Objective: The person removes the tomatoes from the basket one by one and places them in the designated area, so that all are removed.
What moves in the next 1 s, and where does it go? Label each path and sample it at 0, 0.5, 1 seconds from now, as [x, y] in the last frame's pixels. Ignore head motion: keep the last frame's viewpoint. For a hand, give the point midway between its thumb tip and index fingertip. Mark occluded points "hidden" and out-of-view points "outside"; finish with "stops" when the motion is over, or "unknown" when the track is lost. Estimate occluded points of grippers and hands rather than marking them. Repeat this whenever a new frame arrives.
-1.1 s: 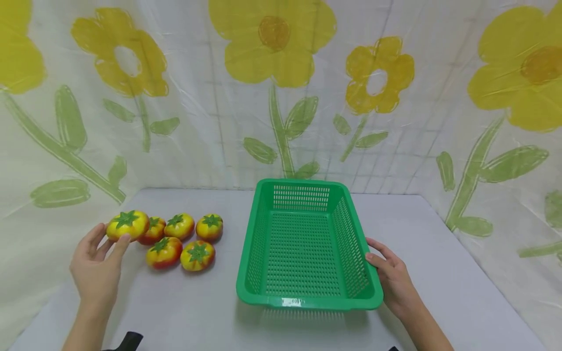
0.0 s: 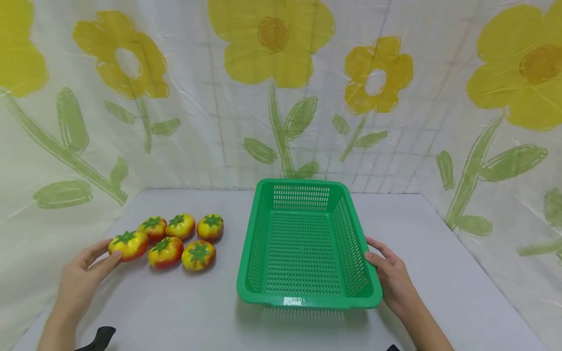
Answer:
yellow-red tomato: [129, 245] [134, 253] [136, 254]

